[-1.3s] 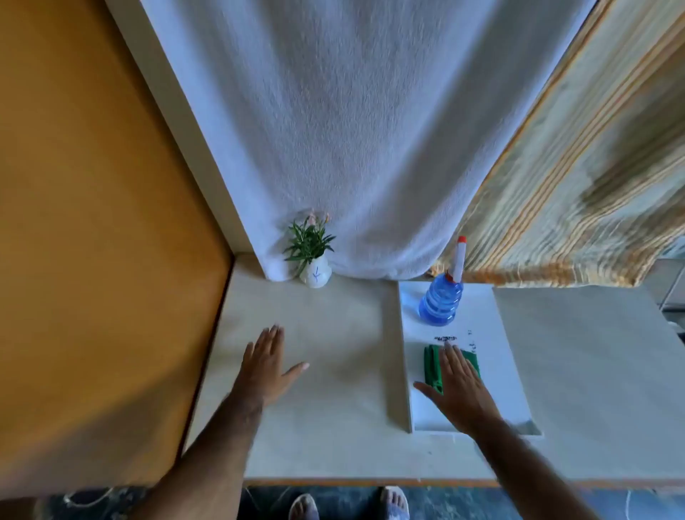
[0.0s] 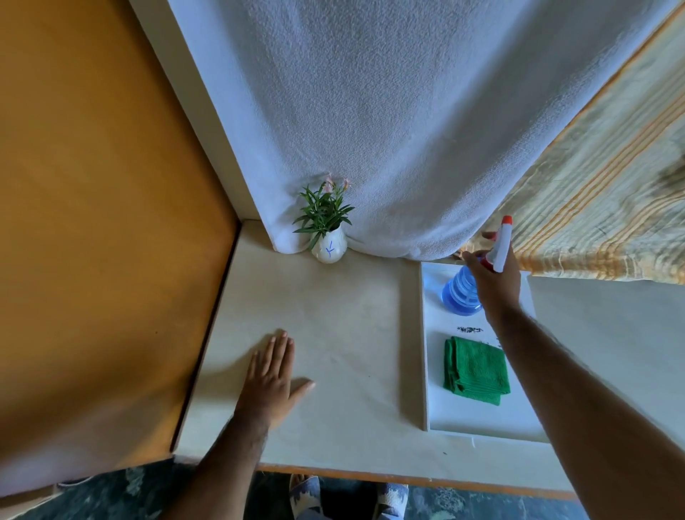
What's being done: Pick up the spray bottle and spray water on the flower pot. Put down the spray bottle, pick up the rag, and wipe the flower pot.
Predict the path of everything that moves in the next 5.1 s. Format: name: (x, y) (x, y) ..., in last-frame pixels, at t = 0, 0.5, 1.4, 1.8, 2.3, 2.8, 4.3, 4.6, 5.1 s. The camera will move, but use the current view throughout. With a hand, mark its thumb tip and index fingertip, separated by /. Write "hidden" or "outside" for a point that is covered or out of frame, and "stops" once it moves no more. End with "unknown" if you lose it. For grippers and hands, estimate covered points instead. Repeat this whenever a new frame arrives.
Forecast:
blue spray bottle: (470, 284) (425, 298) (369, 329) (371, 328) (455, 264) (476, 280) stops
folded green rag: (476, 370) (476, 370) (476, 370) (476, 370) (476, 370) (476, 370) (440, 336) (345, 283) (319, 257)
right hand: (466, 256)/(481, 241) (402, 257)/(409, 249) (341, 279)/(347, 289) (350, 285)/(348, 281) (464, 229)/(470, 207) (482, 237)/(495, 237) (455, 354)/(450, 319) (370, 290)/(350, 264) (334, 268)/(317, 248)

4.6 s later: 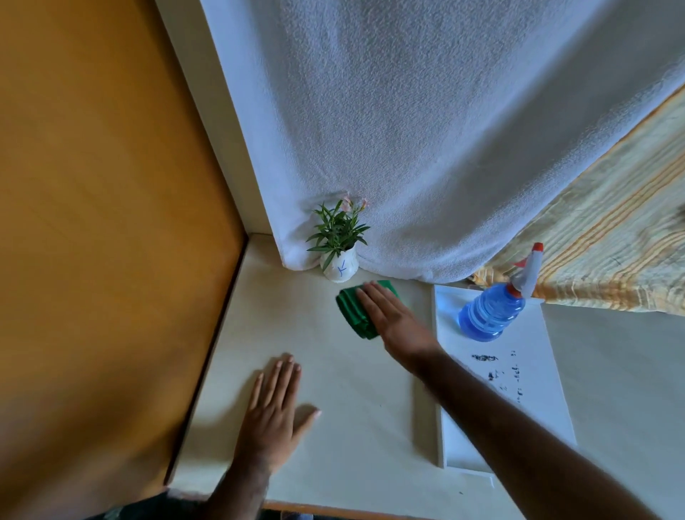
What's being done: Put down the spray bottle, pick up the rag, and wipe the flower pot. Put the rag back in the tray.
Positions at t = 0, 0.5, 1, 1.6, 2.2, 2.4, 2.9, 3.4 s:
folded green rag: (364, 308) (334, 278) (326, 281) (334, 277) (338, 281) (350, 296) (416, 329) (493, 399)
right hand: (387, 315)/(366, 286) (347, 288)/(330, 267) (342, 291)/(325, 272) (354, 283)/(331, 271) (359, 287)/(337, 275) (375, 306)/(348, 284) (440, 347)/(417, 310) (506, 429)/(492, 384)

